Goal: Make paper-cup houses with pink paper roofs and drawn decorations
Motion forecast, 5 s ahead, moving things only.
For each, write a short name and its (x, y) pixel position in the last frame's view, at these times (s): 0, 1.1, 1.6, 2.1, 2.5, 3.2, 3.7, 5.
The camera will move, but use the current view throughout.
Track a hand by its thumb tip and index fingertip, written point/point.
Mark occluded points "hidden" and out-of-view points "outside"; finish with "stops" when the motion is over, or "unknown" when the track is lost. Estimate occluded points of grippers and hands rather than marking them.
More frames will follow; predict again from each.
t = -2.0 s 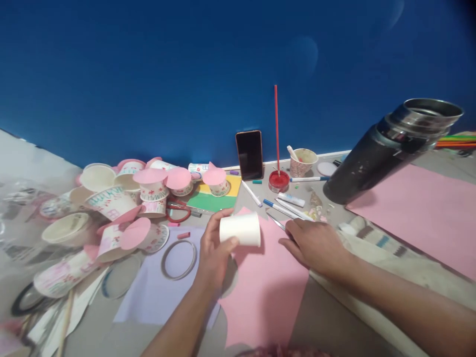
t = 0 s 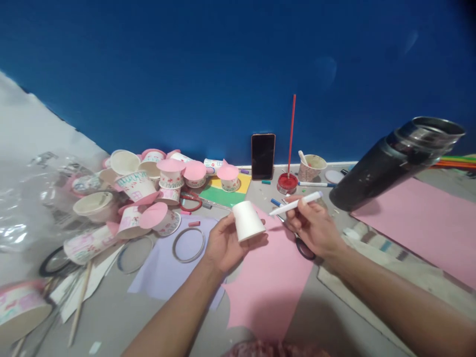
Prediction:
white paper cup: (248, 221) (239, 226) (244, 224) (248, 226) (247, 224) (248, 230) stops
white marker with purple end: (295, 204) (302, 185) (298, 190) (307, 188) (295, 210) (297, 221) (292, 233) (290, 234)
right hand: (296, 199)/(286, 203) (300, 168)/(297, 184) (299, 174)/(294, 189) (301, 174)/(295, 184) (288, 206)/(287, 210) (281, 220)/(281, 223) (273, 235)/(272, 233) (272, 236)/(271, 237)

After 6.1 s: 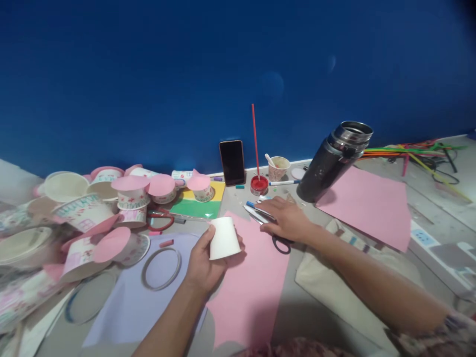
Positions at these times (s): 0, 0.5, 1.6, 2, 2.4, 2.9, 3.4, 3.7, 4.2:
white marker with pink end: hidden (271, 209) (264, 225) (258, 242) (257, 242) (257, 239) (257, 242) stops
right hand: (265, 219)/(259, 208) (279, 212)/(280, 214) (255, 227)/(254, 226) (248, 244)/(245, 247) (247, 245)/(244, 250) (247, 241)/(244, 244) (248, 246)/(246, 247) stops

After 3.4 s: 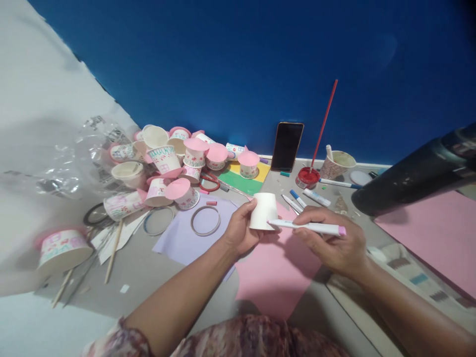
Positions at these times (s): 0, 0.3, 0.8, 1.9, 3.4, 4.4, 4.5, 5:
white marker with pink end: (307, 226) (309, 226) (309, 227) (307, 233) (308, 236) (313, 239) stops
right hand: (297, 226)/(295, 227) (299, 224)/(296, 225) (299, 225)/(295, 227) (297, 232)/(295, 232) (294, 233)/(292, 236) (298, 233)/(295, 237) (296, 236)/(294, 239) (298, 235)/(298, 239)

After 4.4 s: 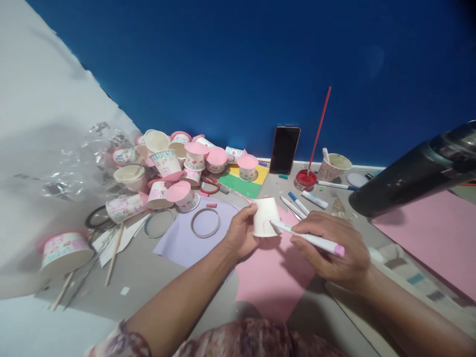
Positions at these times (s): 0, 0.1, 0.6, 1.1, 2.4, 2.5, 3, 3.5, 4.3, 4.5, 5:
right hand: (294, 233)/(291, 237) (292, 235)/(290, 238) (294, 235)/(294, 239) (294, 234)/(294, 238) (298, 234)/(296, 242) (300, 234)/(297, 244) (298, 238)/(298, 250) (299, 230)/(297, 237) stops

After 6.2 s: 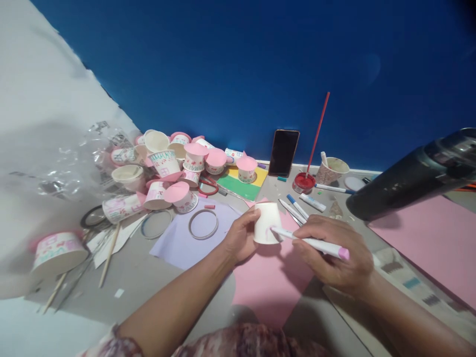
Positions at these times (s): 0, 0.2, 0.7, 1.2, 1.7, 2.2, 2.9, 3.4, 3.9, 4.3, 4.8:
white marker with pink end: (310, 242) (312, 239) (312, 242) (311, 244) (309, 248) (310, 247) (310, 247) (323, 231) (318, 232) stops
right hand: (297, 236)/(294, 242) (299, 233)/(296, 241) (297, 235)/(295, 243) (297, 239)/(293, 246) (295, 241)/(295, 251) (296, 243)/(295, 253) (296, 238)/(297, 252) (310, 222)/(308, 233) (307, 227)/(305, 238) stops

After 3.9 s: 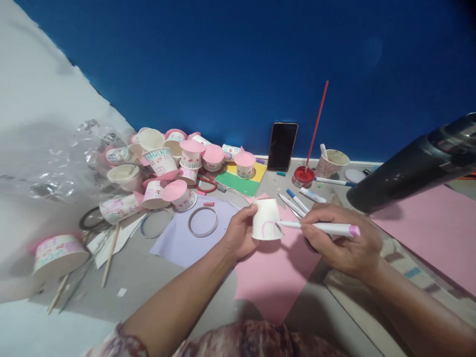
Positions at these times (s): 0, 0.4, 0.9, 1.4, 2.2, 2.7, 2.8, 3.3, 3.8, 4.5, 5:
white marker with pink end: (318, 227) (316, 229) (319, 230) (316, 232) (318, 230) (317, 231) (316, 230) (316, 235) stops
left hand: (259, 205)/(271, 203) (260, 207)/(272, 203) (260, 206)/(271, 203) (259, 206)/(272, 203) (261, 207)/(269, 204) (263, 210)/(269, 204) (264, 210)/(269, 204) (266, 212)/(271, 206) stops
right hand: (306, 222)/(305, 233) (304, 223)/(303, 236) (307, 224)/(306, 235) (305, 226)/(305, 242) (305, 224)/(304, 231) (303, 225)/(304, 236) (304, 225)/(305, 236) (302, 231)/(302, 239) (303, 231)/(300, 242) (301, 230)/(300, 245) (303, 232)/(301, 246)

